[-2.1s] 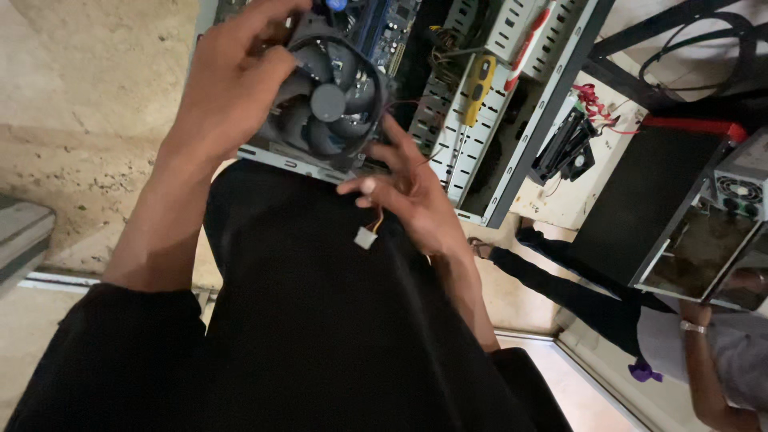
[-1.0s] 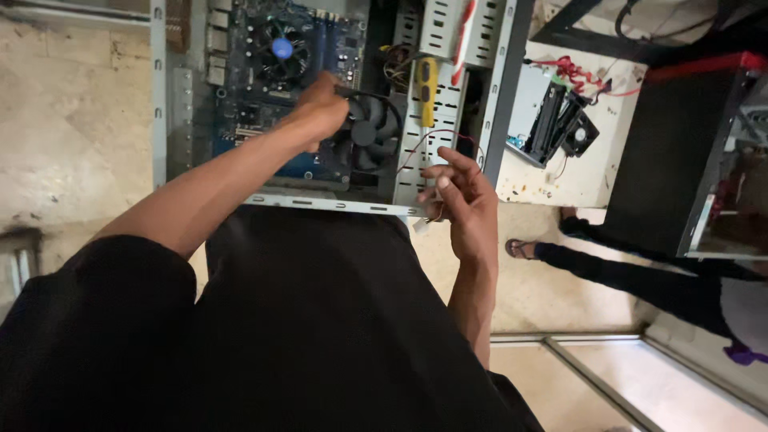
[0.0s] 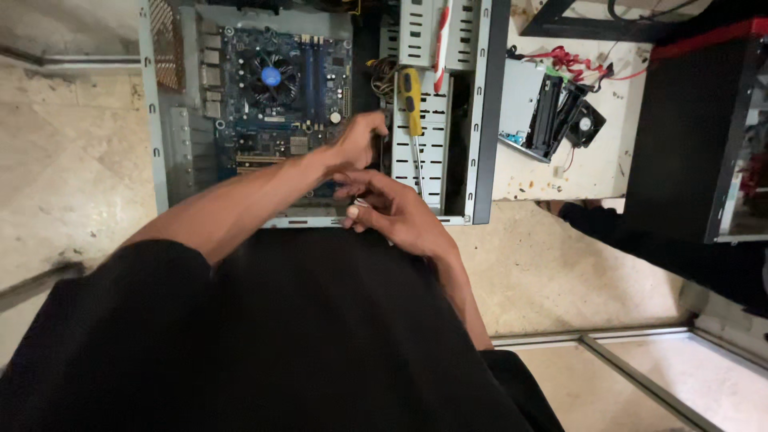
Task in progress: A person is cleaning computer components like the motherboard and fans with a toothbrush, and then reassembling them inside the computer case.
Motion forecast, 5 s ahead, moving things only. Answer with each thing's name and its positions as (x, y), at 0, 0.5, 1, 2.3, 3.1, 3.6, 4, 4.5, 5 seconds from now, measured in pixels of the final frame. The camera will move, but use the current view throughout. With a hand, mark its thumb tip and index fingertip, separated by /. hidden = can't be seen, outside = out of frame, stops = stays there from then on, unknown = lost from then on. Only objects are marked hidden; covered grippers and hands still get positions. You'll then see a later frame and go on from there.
black case fan with cable: (377, 154) (380, 149) (290, 123) (167, 40) (172, 37) (170, 40) (173, 38) (176, 41) (173, 47)
left hand: (396, 126)/(400, 126) (394, 125)/(396, 129) (266, 74)/(280, 72) (132, 51)/(129, 30) (163, 55)/(137, 17) (159, 54)/(134, 17) (171, 51)/(138, 17) (169, 53)/(136, 22) (169, 53)/(141, 29)
right hand: (350, 210)/(337, 176) (355, 209)/(342, 176) (364, 161)/(361, 130) (202, 75)/(192, 72) (201, 106)/(189, 75) (182, 95)/(176, 72) (196, 107)/(187, 80) (217, 128)/(195, 100) (186, 147)/(183, 127)

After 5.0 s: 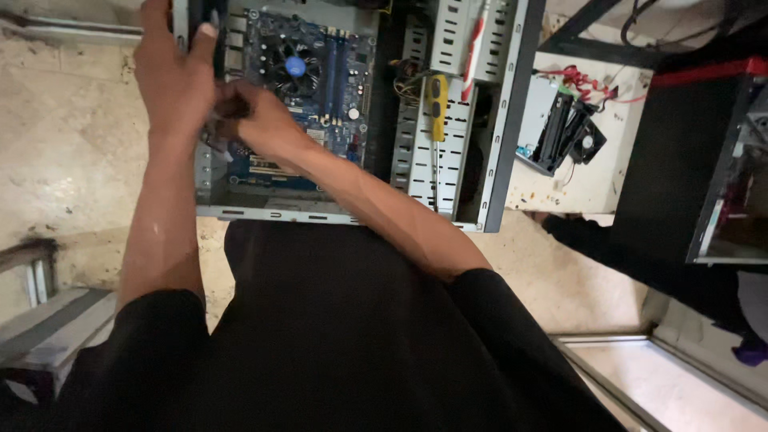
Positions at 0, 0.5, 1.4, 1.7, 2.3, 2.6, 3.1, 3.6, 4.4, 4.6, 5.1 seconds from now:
black case fan with cable: (210, 22) (206, 42) (220, 30) (244, 23) (209, 19) (216, 19) (216, 25) (210, 12) (303, 66) (337, 77) (312, 188)
left hand: (206, 27)/outside (207, 25)/outside (183, 7)/outside (155, 4)/(168, 2) (206, 21)/outside (203, 19)/outside (199, 23)/outside (199, 27)/outside (261, 67)/(219, 14) (297, 88)/(269, 29) (318, 143)/(319, 131)
right hand: (212, 127)/(210, 106) (212, 142)/(202, 122) (228, 62)/(224, 22) (247, 51)/(248, 6) (218, 50)/(204, 32) (219, 81)/(222, 42) (239, 81)/(232, 25) (210, 59)/outside (369, 48)/(325, 36) (391, 42)/(395, 63) (360, 40)/(359, 43)

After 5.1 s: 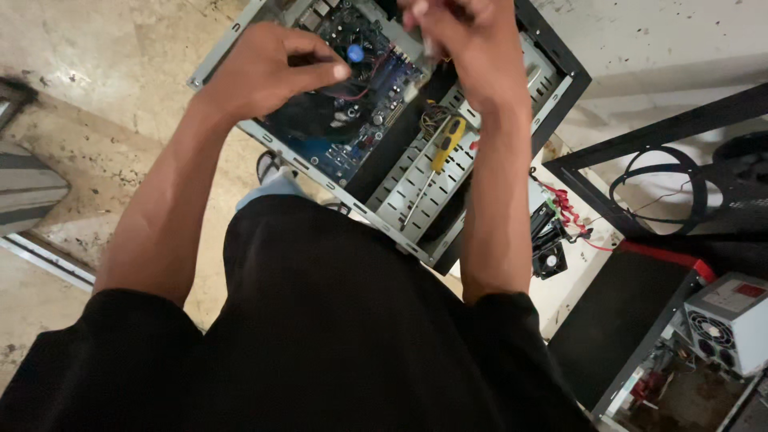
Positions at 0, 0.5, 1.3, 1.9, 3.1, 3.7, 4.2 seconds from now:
black case fan with cable: (314, 108) (317, 90) (306, 12) outside outside outside outside
left hand: (342, 75)/(347, 75) outside/(308, 22) outside outside outside outside outside
right hand: (418, 6)/(416, 10) outside (251, 35)/outside (294, 23)/outside outside outside outside

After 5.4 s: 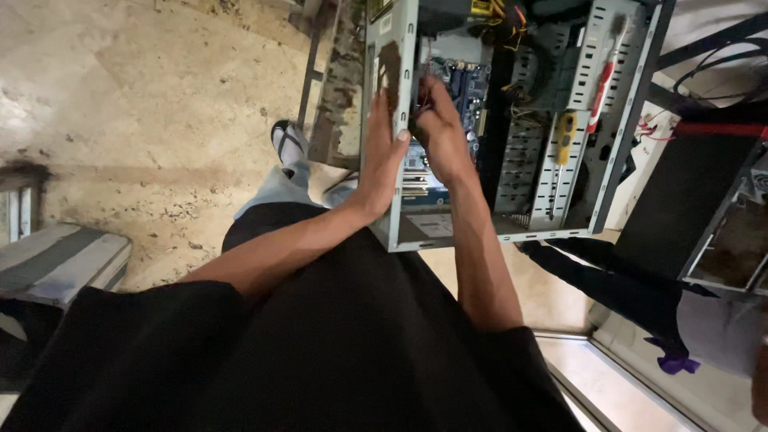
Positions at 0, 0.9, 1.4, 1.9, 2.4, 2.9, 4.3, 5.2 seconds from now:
black case fan with cable: (421, 74) (410, 86) (387, 56) (410, 80) (411, 56) (397, 67) (395, 36) (384, 23)
left hand: (403, 134)/(387, 90) (339, 127)/(367, 92) (319, 94)/(349, 65) (397, 89)/(374, 63) (393, 59)/(378, 35) (398, 114)/(369, 64) (391, 67)/(376, 13) (373, 35)/outside
right hand: (414, 114)/(404, 79) (414, 99)/(403, 80) (394, 75)/(386, 76) (415, 102)/(415, 84) (414, 70)/(409, 54) (419, 74)/(403, 67) (502, 179)/(496, 170) (638, 218)/(640, 213)

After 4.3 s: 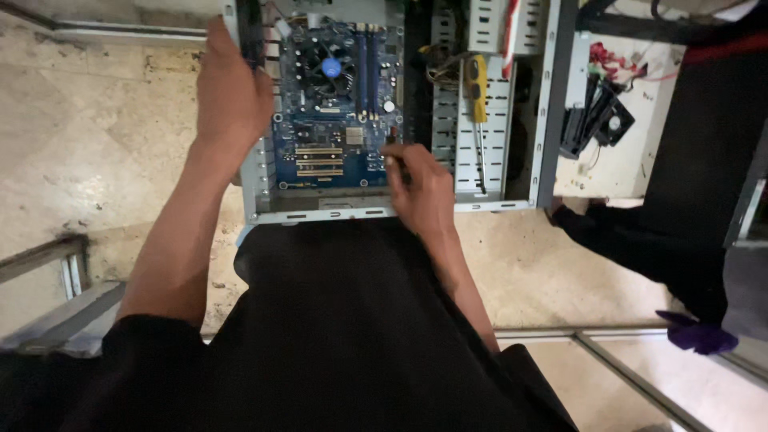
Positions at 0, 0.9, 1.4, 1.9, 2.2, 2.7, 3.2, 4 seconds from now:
black case fan with cable: (251, 36) (249, 28) (252, 29) (251, 37) (257, 49) (248, 39) (239, 29) (256, 69)
left hand: (262, 70)/(217, 18) (246, 43)/(207, 8) (246, 45)/(233, 21) (235, 51)/(228, 29) (245, 50)/(246, 30) unknown
right hand: (391, 160)/(383, 153) (614, 175)/(615, 167) (560, 199)/(560, 189) (586, 195)/(589, 186) (583, 187)/(583, 183) (591, 143)/(595, 134) (555, 172)/(562, 166) (539, 177)/(541, 172)

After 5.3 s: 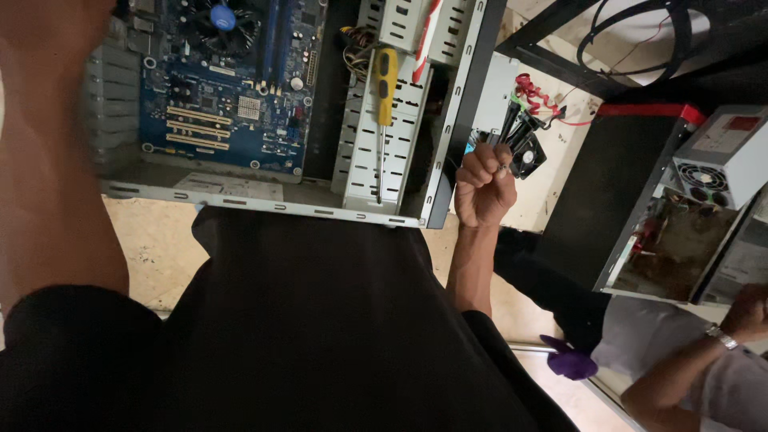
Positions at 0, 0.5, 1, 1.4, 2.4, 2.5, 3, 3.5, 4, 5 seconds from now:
small metal screws: (503, 167) (482, 167) (187, 12) outside outside outside outside outside hidden hidden
right hand: (499, 173)/(507, 163) (478, 169)/(487, 162) (192, 28)/(210, 25) outside outside outside outside outside outside outside

